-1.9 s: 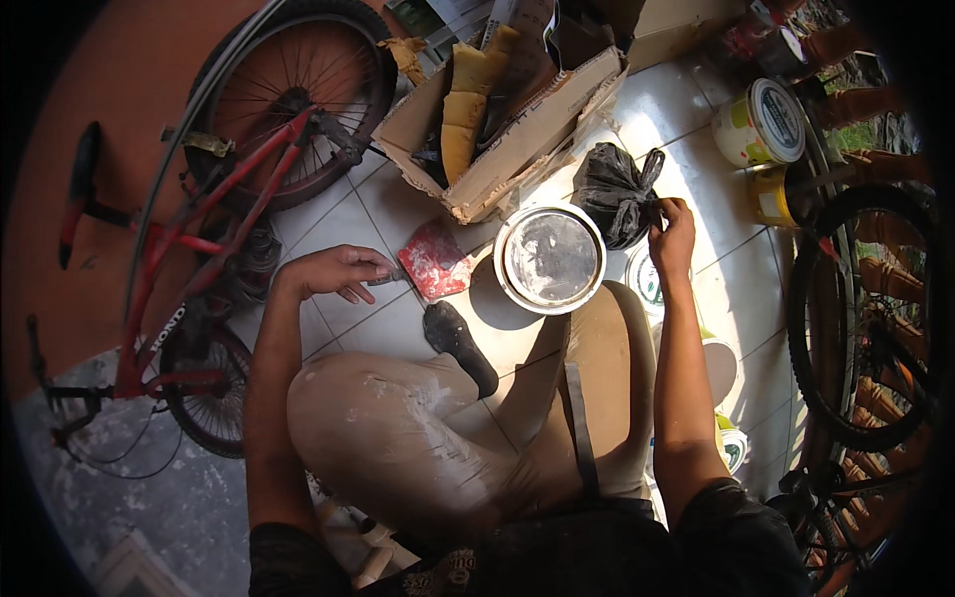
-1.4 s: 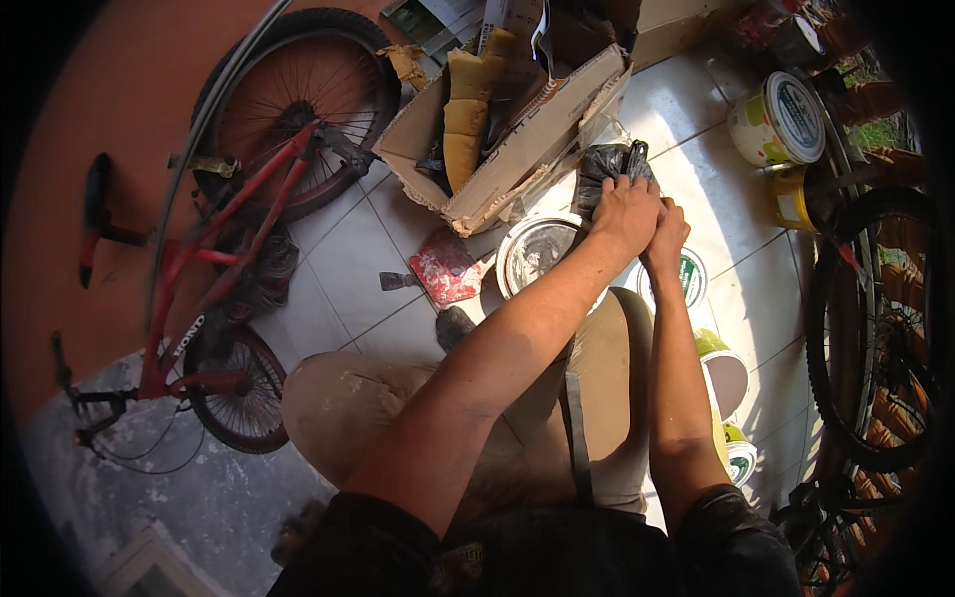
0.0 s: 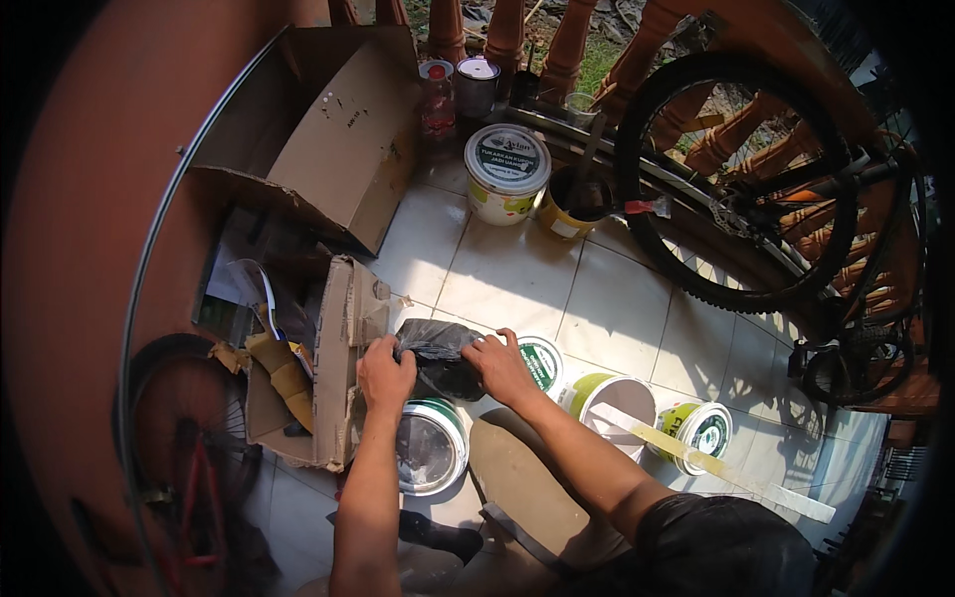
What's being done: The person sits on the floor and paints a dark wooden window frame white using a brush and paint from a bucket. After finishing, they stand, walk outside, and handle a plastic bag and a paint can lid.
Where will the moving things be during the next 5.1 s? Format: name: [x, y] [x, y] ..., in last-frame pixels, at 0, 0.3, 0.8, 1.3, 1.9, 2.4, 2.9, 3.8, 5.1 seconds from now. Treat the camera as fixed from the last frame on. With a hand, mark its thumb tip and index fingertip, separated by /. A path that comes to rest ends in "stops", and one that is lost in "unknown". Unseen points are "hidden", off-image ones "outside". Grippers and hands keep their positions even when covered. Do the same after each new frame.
metal putty knife: [340, 514] [340, 514] [340, 514] [340, 514] [340, 514] [340, 514] [312, 528] [395, 425] [227, 451]
yellow cardboard strip: [284, 376] [284, 376] [284, 376] [284, 376] [284, 376] [284, 376] [284, 376] [316, 342] [273, 482]
left hand: [409, 353]/[401, 346] [401, 349]/[403, 338] [366, 327]/[370, 336] [395, 363]/[384, 362] [326, 454]/[298, 410] [208, 569]/[186, 557] [205, 593]/[180, 574] [322, 377]/[308, 382] [252, 483]/[248, 446]
right hand: [481, 376]/[467, 354] [487, 393]/[477, 380] [532, 353]/[528, 347] [479, 355]/[466, 347] [437, 483]/[423, 462] [355, 516]/[346, 503] [334, 525]/[333, 517] [412, 457]/[421, 425] [292, 454]/[228, 450]

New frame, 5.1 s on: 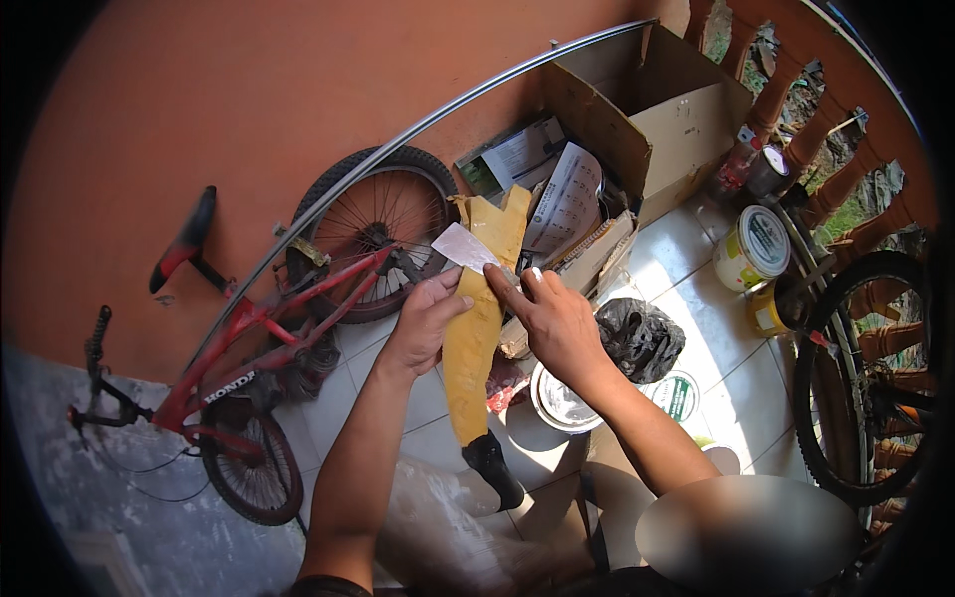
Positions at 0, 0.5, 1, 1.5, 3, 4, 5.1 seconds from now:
metal putty knife: [482, 261] [584, 379] [690, 357] [692, 335] [628, 348] [612, 386] [626, 333]
yellow cardboard strip: [476, 316] [369, 287] [419, 319] [468, 349] stops
left hand: [470, 301]/[489, 274] [360, 303]/[379, 287] [565, 363]/[550, 321] [619, 312]/[625, 295] [621, 309]/[637, 302] [601, 291]/[621, 280] [603, 314]/[631, 299]
right hand: [532, 306]/[491, 261] [600, 401]/[594, 365] [687, 392]/[694, 384] [653, 360]/[699, 338] [620, 345]/[615, 343] [628, 406]/[626, 392] [619, 333]/[624, 334]

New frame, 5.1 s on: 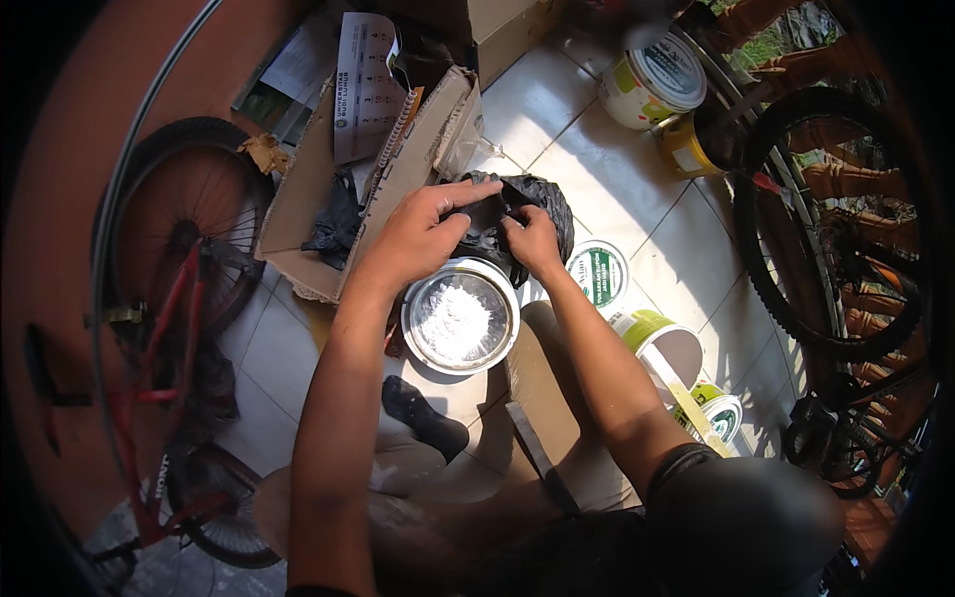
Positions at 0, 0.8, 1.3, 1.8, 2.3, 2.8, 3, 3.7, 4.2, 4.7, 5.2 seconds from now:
black plastic bag: [515, 221] [506, 225] [505, 209] [505, 219] [505, 221] [496, 216] [503, 220] [490, 219] stops
metal putty knife: [510, 213] [502, 229] [522, 273] [488, 333] [486, 334] [512, 206] [505, 212] [502, 225] [505, 316] [483, 337] [482, 333]
left hand: [458, 221]/[492, 185] [436, 208]/[465, 173] [436, 178]/[458, 152] [440, 181]/[459, 154] [446, 182]/[466, 155] [438, 213]/[469, 172] [436, 223]/[469, 183] [430, 196]/[454, 168] [371, 317]/[379, 256] [284, 414]/[263, 352] [283, 377]/[278, 320]
right hand: [501, 218]/[508, 215] [523, 241]/[516, 237] [559, 295]/[547, 283] [519, 359]/[509, 333] [533, 360]/[519, 333] [508, 217]/[513, 204] [499, 217]/[506, 212] [535, 236]/[525, 229] [537, 334]/[528, 317] [536, 367]/[516, 343] [527, 368]/[505, 342]

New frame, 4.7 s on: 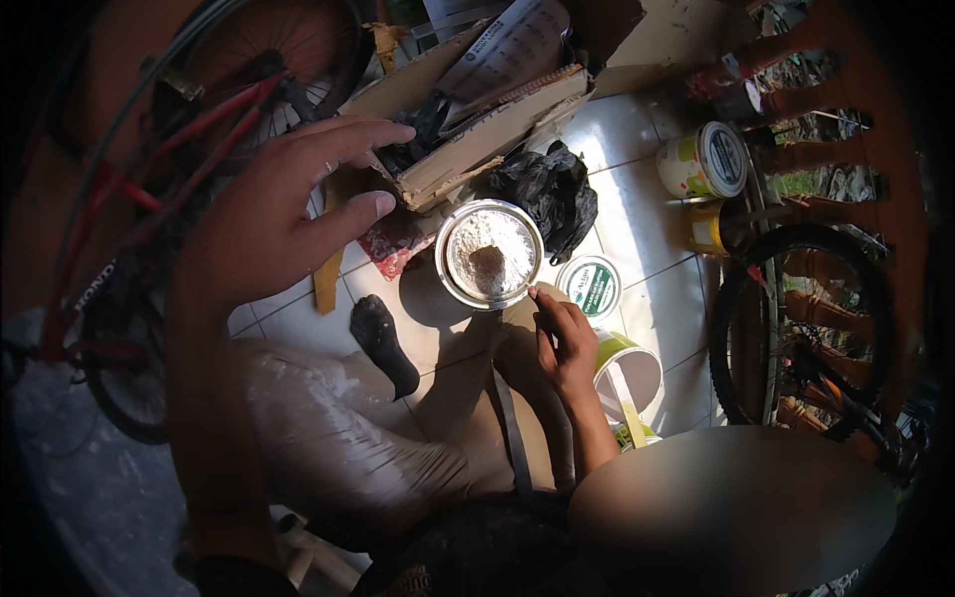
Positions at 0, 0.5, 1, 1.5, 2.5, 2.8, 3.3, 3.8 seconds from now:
black plastic bag: [548, 196] [548, 196] [548, 196] [548, 196] [548, 196] [548, 196] [550, 185] [655, 168]
metal putty knife: [509, 278] [510, 274] [504, 283] [501, 283] [447, 296] [439, 299] [440, 312] [448, 309]
left hand: [377, 207]/[405, 140] [365, 191]/[399, 141] [423, 169]/[448, 120] [551, 148]/[569, 108] [445, 331]/[450, 346] [441, 334]/[445, 353] [444, 353]/[450, 370] [448, 349]/[454, 365]
right hand: [540, 325]/[538, 292] [531, 323]/[529, 288] [519, 338]/[520, 295] [516, 337]/[523, 300] [435, 367]/[459, 334] [559, 259]/[591, 228] [585, 160]/[580, 148] [675, 173]/[701, 158]

